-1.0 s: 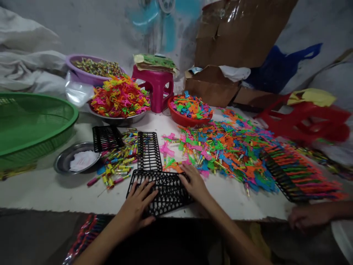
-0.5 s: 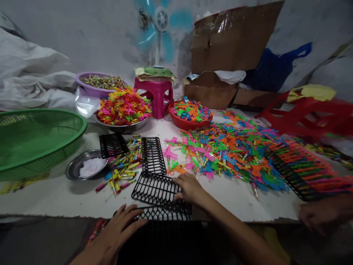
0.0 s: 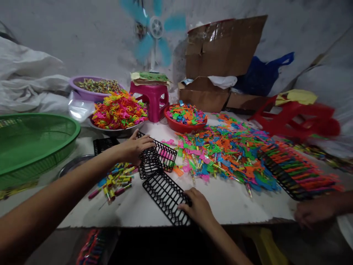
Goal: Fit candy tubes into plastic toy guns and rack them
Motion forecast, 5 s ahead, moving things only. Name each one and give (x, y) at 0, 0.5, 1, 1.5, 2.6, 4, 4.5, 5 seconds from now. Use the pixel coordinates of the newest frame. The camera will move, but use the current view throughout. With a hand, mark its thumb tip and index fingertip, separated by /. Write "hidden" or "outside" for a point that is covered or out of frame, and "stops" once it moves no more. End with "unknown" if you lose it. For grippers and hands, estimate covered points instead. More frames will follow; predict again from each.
black plastic slotted rack: (168, 197) (171, 191) (175, 189) stops
black plastic slotted rack: (158, 151) (156, 144) (156, 135) stops
black plastic slotted rack: (149, 163) (147, 144) (152, 131) stops
orange and green toy guns: hidden hidden hidden (183, 152) (146, 194) (159, 166) (160, 163) (165, 166)
pink and green toy guns: hidden hidden (192, 168) (204, 171) (207, 199) (187, 162) (182, 165) (181, 167)
left hand: (140, 163)/(156, 150) (153, 161)/(167, 151) (157, 146)/(159, 147) (180, 162)/(180, 164) (141, 203)/(144, 199) (159, 175)/(162, 172) (161, 170)/(163, 169) (163, 173)/(165, 173)
right hand: (180, 205)/(183, 194) (175, 203)/(179, 194) (195, 176)/(196, 178) (191, 178)/(193, 181) (191, 202)/(191, 208) (179, 168)/(178, 167) (175, 171)/(176, 171) (176, 173)/(175, 173)

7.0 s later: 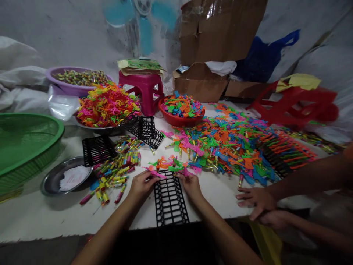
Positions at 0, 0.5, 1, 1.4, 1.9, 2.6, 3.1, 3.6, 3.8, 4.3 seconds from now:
pink toy gun: (155, 173) (158, 172) (159, 169) (159, 169) (161, 168) (161, 165) (151, 167) (151, 167) hidden hidden
pink toy gun: (189, 172) (187, 168) (187, 167) (185, 166) (183, 167) (179, 164) (166, 165) hidden hidden hidden
pink toy guns with candy tubes: hidden hidden hidden hidden hidden hidden (190, 143) (179, 148) (148, 182) (140, 178)
left hand: (158, 177)/(158, 175) (159, 175)/(157, 176) (161, 172)/(159, 176) (159, 172)/(159, 175) (160, 171)/(159, 172) (161, 171)/(159, 173) (141, 173)/(142, 170) (160, 186)/(161, 173) (154, 194)/(156, 191) (142, 182)/(143, 180)
right hand: (178, 174)/(175, 174) (177, 170)/(174, 170) (178, 168)/(174, 168) (177, 168)/(174, 173) (175, 167)/(174, 168) (174, 167)/(174, 169) (190, 149)/(190, 151) (177, 154)/(182, 156) (177, 169)/(175, 170) (195, 153)/(198, 157)

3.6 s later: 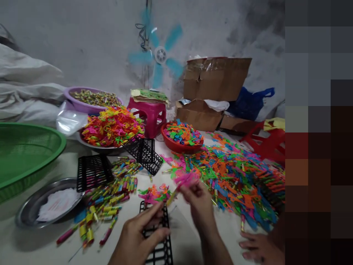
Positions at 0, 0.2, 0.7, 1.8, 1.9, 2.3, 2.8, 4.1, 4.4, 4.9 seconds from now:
pink toy guns with candy tubes: (185, 181) (149, 218) (138, 211) (148, 203) (150, 200) (150, 197) (153, 197) stops
green and pink toy guns: hidden hidden (199, 179) (172, 203) (172, 201) (168, 197) stops
green toy gun: hidden hidden hidden hidden hidden hidden hidden hidden (173, 171) (167, 155)
left hand: (162, 225)/(163, 207) (153, 234)/(154, 230) (139, 215)/(140, 212) (148, 209)/(148, 210) (148, 209)/(148, 209) (149, 208)/(148, 207) (151, 205)/(150, 204) (139, 181)/(140, 178) (165, 171)/(163, 171) (160, 164)/(157, 165)
right hand: (182, 186)/(186, 189) (181, 204)/(178, 204) (195, 184)/(197, 188) (169, 207)/(165, 203) (168, 207)/(165, 204) (165, 204)/(165, 203) (166, 203)/(166, 205) (186, 172)/(189, 177) (189, 171)/(191, 177) (196, 172)/(196, 176)

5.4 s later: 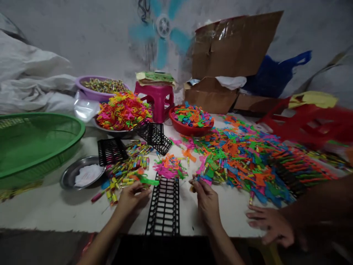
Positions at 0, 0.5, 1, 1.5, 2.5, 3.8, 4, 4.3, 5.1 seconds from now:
green toy gun: (148, 181) (162, 182) (165, 181) (165, 177) (164, 173) hidden hidden hidden hidden
pink and green toy guns: (202, 171) (181, 183) (180, 180) (178, 176) (176, 176) hidden hidden hidden hidden
orange toy gun: (189, 155) (189, 155) (189, 155) (189, 155) (176, 153) (183, 180) (182, 176) stops
left hand: (151, 189)/(149, 189) (160, 182)/(160, 183) (162, 182)/(160, 183) (163, 179)/(161, 182) (150, 163)/(149, 162) (162, 182)/(160, 182) (163, 184)/(163, 184) (165, 183)/(165, 185) (164, 182)/(161, 185)
right hand: (194, 184)/(192, 182) (180, 186)/(178, 186) (176, 183)/(177, 179) (174, 179)/(175, 181) (182, 158)/(183, 159) (180, 181)/(179, 180) stops

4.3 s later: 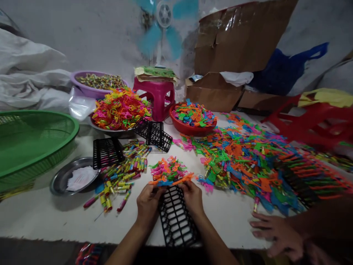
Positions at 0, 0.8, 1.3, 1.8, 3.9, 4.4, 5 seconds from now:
pink and blue toy guns: hidden hidden hidden hidden (150, 192) (159, 188) (162, 185)
green and orange toy guns: hidden hidden hidden hidden hidden (191, 189) (179, 186)
left hand: (162, 190)/(162, 191) (161, 188)/(159, 191) (161, 189)/(159, 191) (157, 191)/(153, 188) (152, 203)/(151, 199) (159, 194)/(159, 190) (158, 191)/(158, 187)
right hand: (181, 184)/(177, 184) (179, 185)/(177, 183) (178, 186)/(174, 186) (190, 182)/(191, 178) unknown

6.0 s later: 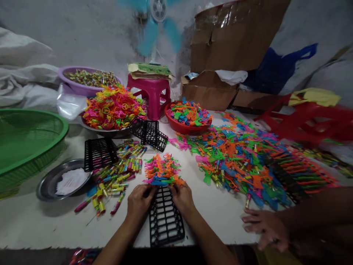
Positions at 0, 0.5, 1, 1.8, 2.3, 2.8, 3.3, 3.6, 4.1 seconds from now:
orange and green toy guns: hidden hidden (208, 171) (158, 203) (155, 195) (153, 198) (155, 190) (158, 186) (153, 181)
blue and pink toy guns: hidden hidden hidden hidden (243, 170) (201, 194) (174, 188) (175, 183) (173, 181)
left hand: (155, 189)/(154, 188) (154, 193)/(152, 191) (165, 212)/(168, 206) (160, 215)/(161, 220) (153, 201)/(155, 197) (151, 199)/(153, 196) (152, 197)/(154, 193) (153, 194)/(154, 192) (153, 190)/(152, 189)
right hand: (171, 185)/(167, 182) (171, 186)/(168, 187) (208, 177)/(210, 175) (205, 180)/(202, 181) (220, 176)/(219, 176) (185, 194)/(183, 189) (175, 190)/(174, 193) (171, 188)/(172, 184) (171, 184)/(170, 181)

